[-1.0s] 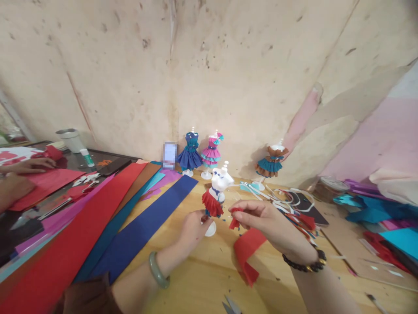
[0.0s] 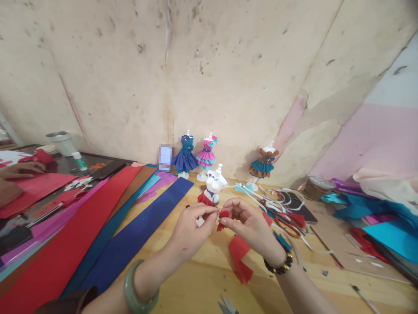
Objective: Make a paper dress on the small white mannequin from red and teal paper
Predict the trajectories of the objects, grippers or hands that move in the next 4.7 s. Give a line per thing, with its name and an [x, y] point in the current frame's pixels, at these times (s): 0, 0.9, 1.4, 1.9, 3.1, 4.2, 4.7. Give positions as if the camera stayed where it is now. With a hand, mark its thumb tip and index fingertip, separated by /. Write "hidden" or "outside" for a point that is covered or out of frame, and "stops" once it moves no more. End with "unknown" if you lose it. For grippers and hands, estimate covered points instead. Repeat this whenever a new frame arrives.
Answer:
left hand: [216, 214]/[222, 217] [217, 215]/[222, 225] [213, 212]/[219, 220] [211, 211]/[217, 217] [212, 212]/[214, 213] [212, 206]/[207, 189] [210, 207]/[206, 191]

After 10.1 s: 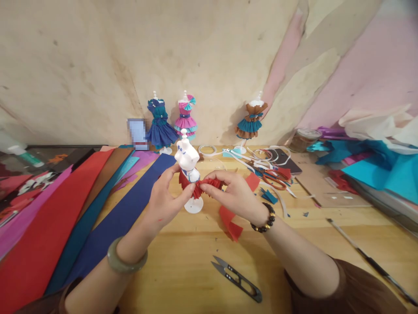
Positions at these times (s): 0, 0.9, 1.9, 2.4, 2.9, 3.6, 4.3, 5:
left hand: [193, 184]/[186, 167] [193, 184]/[188, 172] [194, 186]/[187, 170] [191, 187]/[186, 170] [193, 189]/[190, 171] [196, 191]/[192, 172] stops
right hand: [201, 185]/[200, 189] [202, 187]/[205, 192] [201, 194]/[200, 186] [207, 194]/[206, 190] [202, 190]/[201, 189] [201, 188]/[203, 189] [203, 193]/[201, 191] [205, 191]/[201, 183]

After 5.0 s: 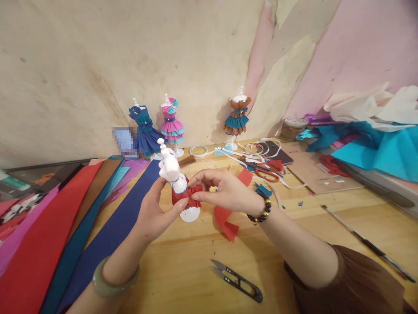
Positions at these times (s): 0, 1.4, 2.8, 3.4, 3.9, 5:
left hand: [186, 198]/[179, 177] [189, 200]/[180, 177] [188, 196]/[182, 177] [179, 191]/[179, 183] [179, 193]/[182, 180] [181, 194]/[181, 176]
right hand: [192, 197]/[187, 189] [194, 195]/[186, 186] [191, 195]/[186, 188] [189, 202]/[182, 179] stops

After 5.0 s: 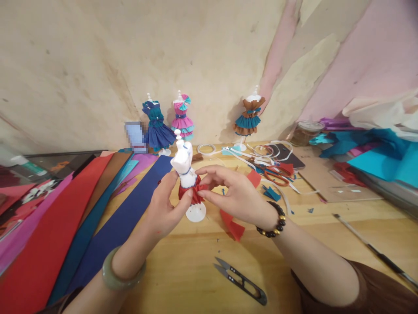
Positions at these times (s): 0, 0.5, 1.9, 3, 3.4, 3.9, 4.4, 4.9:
left hand: [190, 190]/[191, 172] [191, 191]/[197, 180] [195, 191]/[194, 181] [195, 191]/[196, 181] [195, 192]/[197, 182] [195, 191]/[196, 181] stops
right hand: [201, 191]/[193, 175] [198, 192]/[192, 176] [202, 188]/[195, 172] [202, 189]/[192, 171] [203, 189]/[193, 171] [205, 193]/[193, 169] [205, 189]/[195, 167] [203, 189]/[197, 163]

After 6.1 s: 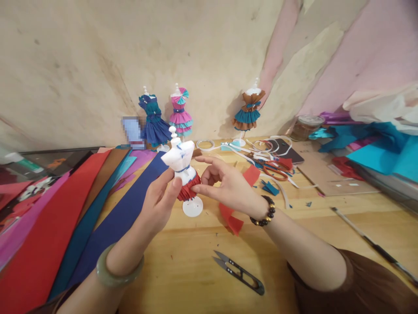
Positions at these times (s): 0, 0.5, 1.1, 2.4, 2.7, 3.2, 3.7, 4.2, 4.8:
small white mannequin with red and teal skirt: [184, 174] [186, 174] [186, 175] [195, 180] [204, 185] [210, 174] [200, 184] [199, 182] [195, 186]
pleated red paper piece: [191, 188] [192, 190] [190, 190] [185, 192] [193, 195] [205, 186] [198, 200] [197, 198] [194, 203]
left hand: [181, 177]/[193, 174] [179, 179]/[195, 172] [193, 186]/[195, 169] [202, 193]/[193, 177] [216, 205]/[197, 179] [196, 183]/[197, 168] [197, 188]/[199, 180] [188, 184]/[195, 176] [193, 189]/[192, 183]
right hand: [193, 189]/[194, 160] [189, 186]/[193, 159] [197, 177]/[195, 161] [198, 190]/[200, 189] [201, 187]/[207, 178] [215, 165]/[216, 156] [205, 175]/[201, 154] [203, 173]/[201, 154] [199, 178]/[197, 155]

